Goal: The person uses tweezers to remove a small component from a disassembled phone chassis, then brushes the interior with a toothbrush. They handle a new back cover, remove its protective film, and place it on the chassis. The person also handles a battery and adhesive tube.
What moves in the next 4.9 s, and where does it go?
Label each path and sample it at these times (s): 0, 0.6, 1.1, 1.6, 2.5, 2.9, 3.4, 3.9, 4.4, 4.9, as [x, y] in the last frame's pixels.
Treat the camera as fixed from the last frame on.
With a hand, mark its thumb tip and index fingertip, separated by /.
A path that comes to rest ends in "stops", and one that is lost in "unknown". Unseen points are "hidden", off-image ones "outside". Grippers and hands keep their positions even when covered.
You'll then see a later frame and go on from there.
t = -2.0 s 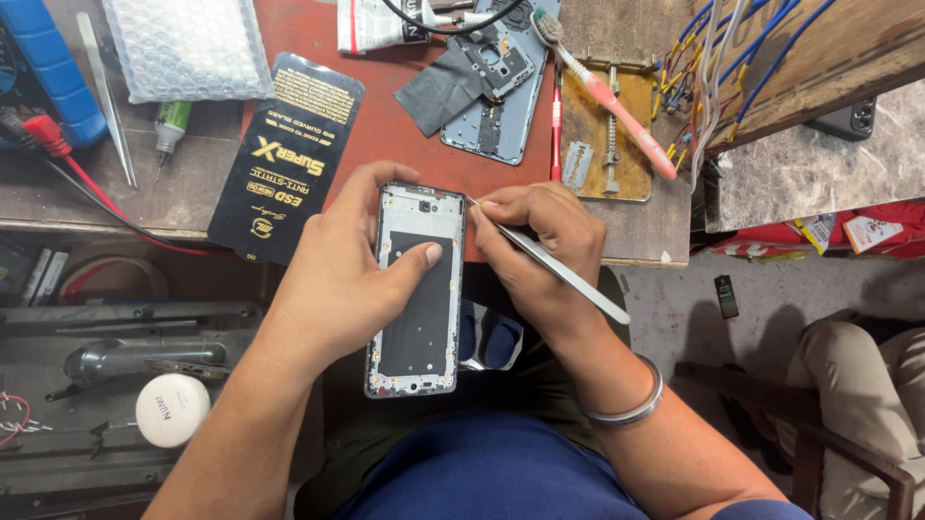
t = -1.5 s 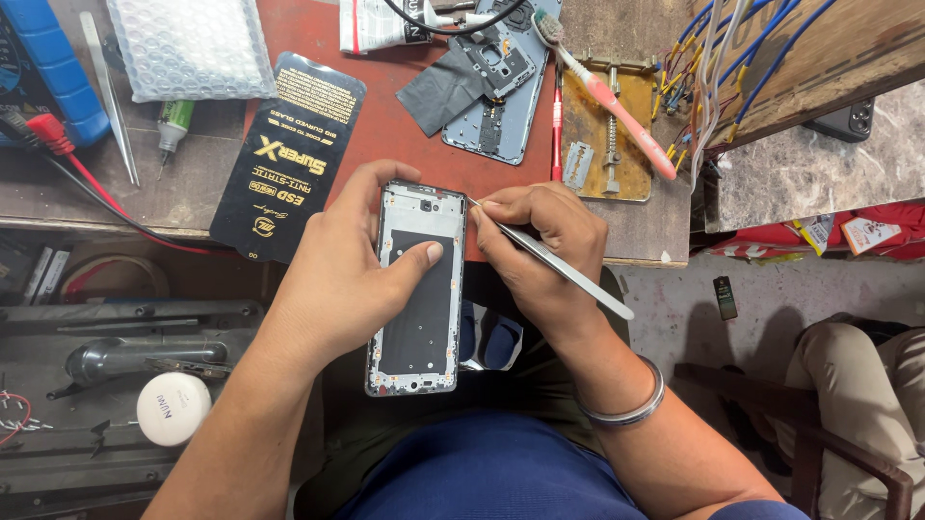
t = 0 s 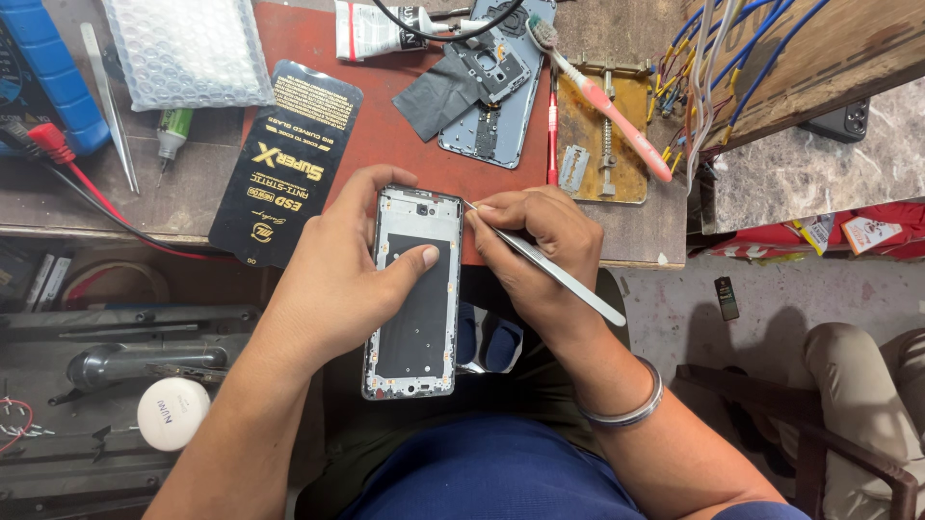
silver and black phone chassis: [413, 293] [413, 293] [412, 294] [412, 294] [412, 294] [410, 294] [412, 293] [411, 287] [470, 383] [467, 421]
long pointed metal tweezers: [545, 263] [546, 263] [543, 263] [548, 263] [536, 262] [540, 260] [538, 260] [541, 253] [658, 261] [688, 303]
left hand: [430, 255]/[409, 185] [431, 253]/[409, 184] [430, 253]/[410, 185] [428, 253]/[408, 185] [428, 253]/[408, 185] [428, 252]/[408, 184] [430, 253]/[408, 183] [429, 245]/[411, 176] [478, 334]/[453, 222] [480, 387]/[460, 242]
right hand: [473, 220]/[487, 218] [475, 220]/[487, 220] [473, 219]/[489, 222] [472, 222]/[489, 222] [471, 216]/[485, 217] [471, 220]/[486, 221] [471, 217]/[485, 218] [473, 211]/[487, 206] [559, 236]/[564, 215] [576, 293]/[601, 267]

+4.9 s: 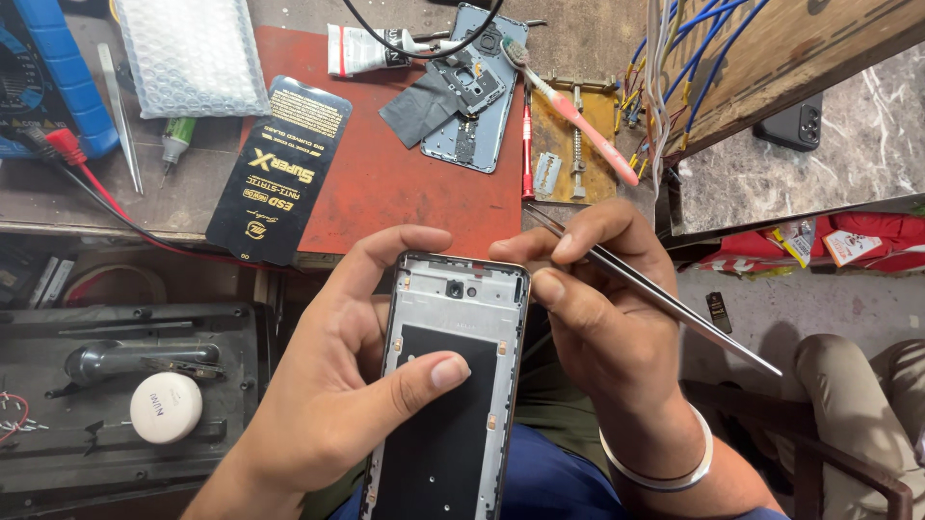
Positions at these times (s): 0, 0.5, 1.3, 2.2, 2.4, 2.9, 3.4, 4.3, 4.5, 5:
silver and black phone chassis: [445, 404] [447, 414] [443, 383] [441, 348] [441, 364] [439, 375] [436, 377] [452, 375] [449, 370] [426, 262]
long pointed metal tweezers: [650, 290] [649, 291] [646, 298] [626, 271] [643, 264] [639, 272] [643, 278] [618, 291] [635, 287] [606, 241]
left hand: [456, 369]/[441, 239] [459, 376]/[429, 241] [458, 360]/[424, 237] [460, 329]/[429, 237] [451, 335]/[421, 236] [450, 341]/[420, 233] [445, 339]/[418, 233] [465, 344]/[429, 220] [466, 337]/[419, 210] [361, 204]/[412, 162]
right hand: [548, 284]/[571, 260] [547, 286]/[571, 266] [533, 269]/[562, 248] [508, 247]/[534, 241] [537, 235]/[569, 215] [524, 229]/[562, 217] [538, 240]/[565, 233] [518, 243]/[553, 235] [536, 229]/[582, 222] [513, 223]/[538, 198]

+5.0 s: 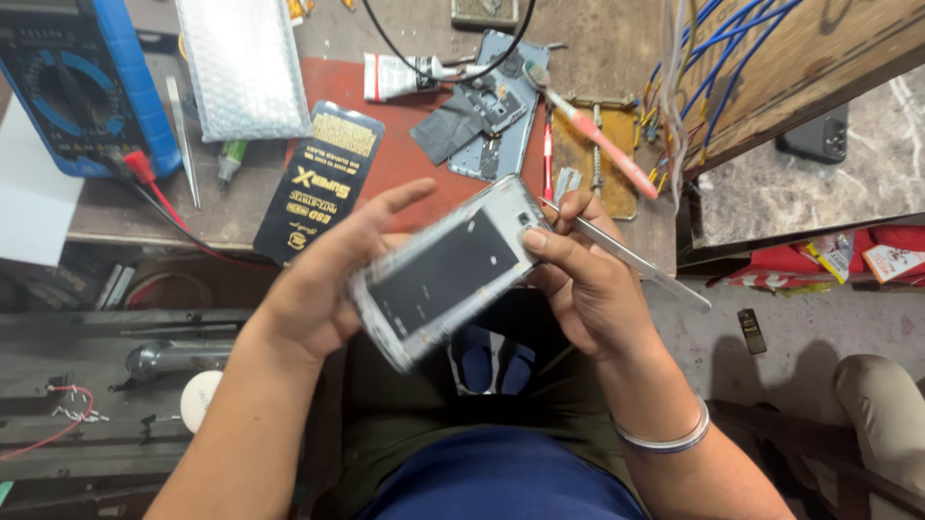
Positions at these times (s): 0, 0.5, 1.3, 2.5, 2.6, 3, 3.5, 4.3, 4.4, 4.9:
silver and black phone chassis: [451, 272] [425, 202] [347, 205] [387, 150] [385, 152] [377, 150] [375, 150] [430, 189] [406, 181] [431, 213]
long pointed metal tweezers: [626, 253] [604, 286] [636, 222] [574, 188] stops
pink and white toothbrush: [590, 131] [590, 131] [590, 131] [518, 264] [491, 280] [493, 296] [480, 309] [462, 220] [469, 271] [456, 191]
left hand: [392, 217]/[439, 177] [410, 223]/[408, 204] [345, 212]/[359, 181] [298, 124]/[402, 80] [300, 129]/[401, 85] [287, 133]/[370, 76] [285, 141]/[377, 87] [308, 159]/[435, 117] [274, 157]/[419, 110] [331, 178]/[436, 160]
right hand: [535, 235]/[560, 212] [503, 260]/[538, 229] [598, 242]/[630, 270] [559, 295]/[551, 270] [533, 315]/[512, 280] [522, 318]/[504, 301] [513, 327]/[497, 301] [500, 255]/[483, 227] [509, 294]/[483, 267] [490, 224]/[472, 188]

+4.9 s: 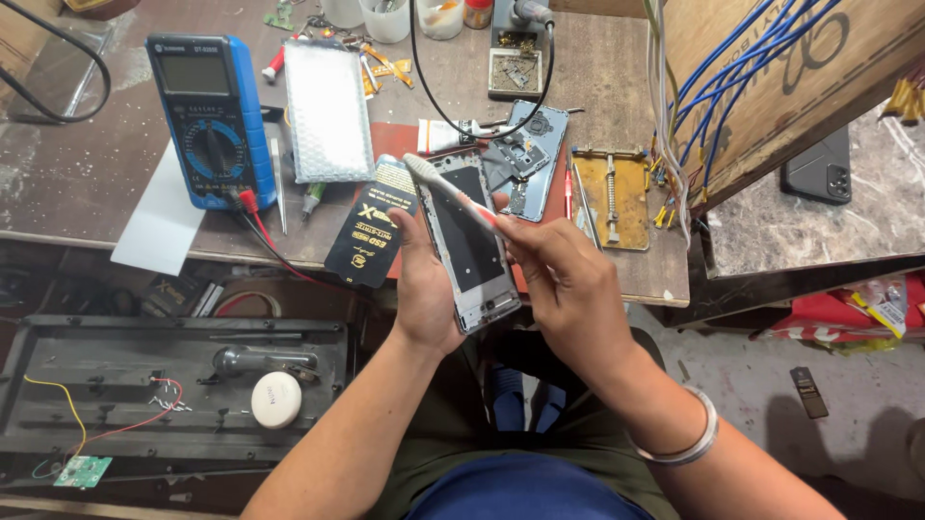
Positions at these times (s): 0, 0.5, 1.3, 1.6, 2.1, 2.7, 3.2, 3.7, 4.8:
silver and black phone chassis: [468, 243] [471, 241] [473, 252] [471, 249] [432, 224] [414, 213] [408, 206] [421, 202] [411, 205]
pink and white toothbrush: [488, 218] [499, 232] [536, 215] [554, 211] [533, 283] [535, 317] [530, 379] [505, 340] [543, 314]
left hand: [388, 211]/[473, 200] [408, 219]/[495, 192] [410, 223]/[494, 197] [408, 218]/[495, 199] [434, 226]/[431, 155] [419, 213]/[422, 145] [405, 204]/[401, 134] [419, 203]/[427, 142] [415, 206]/[406, 136]
right hand: [518, 251]/[503, 220] [521, 271]/[511, 241] [564, 250]/[558, 226] [570, 243]/[563, 221] [548, 307]/[547, 286] [550, 344]/[548, 327] [567, 388]/[549, 376] [535, 363]/[531, 341] [555, 353]/[548, 333]

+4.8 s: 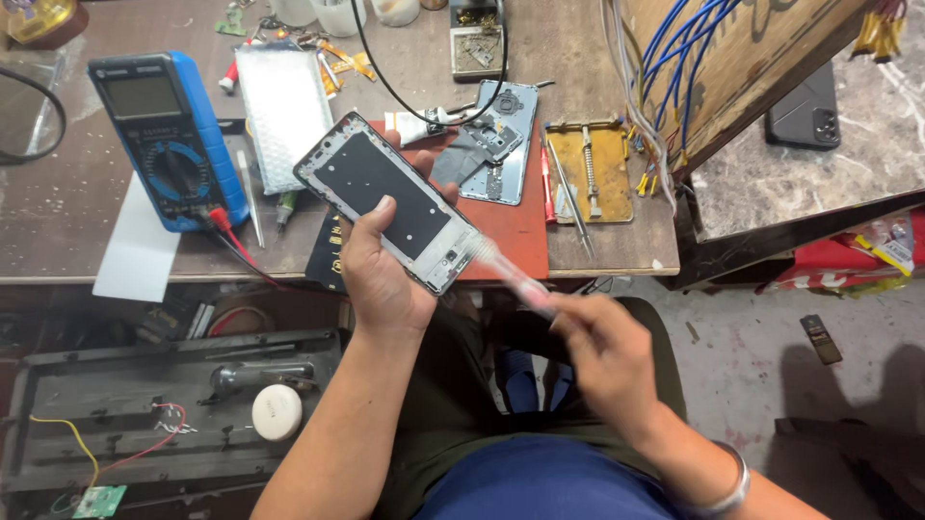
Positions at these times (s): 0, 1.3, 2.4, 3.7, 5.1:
silver and black phone chassis: [387, 204] [381, 204] [413, 223] [485, 277] [472, 280]
pink and white toothbrush: [538, 296] [560, 288] [553, 302] [532, 253] [594, 227]
left hand: [391, 204]/[374, 132] [389, 205]/[378, 132] [415, 221]/[411, 151] [437, 234]/[509, 230] [411, 249]/[478, 215]
right hand: [553, 334]/[545, 315] [587, 314]/[580, 291] [581, 324]/[567, 303] [554, 281]/[545, 261] [618, 257]/[613, 239]

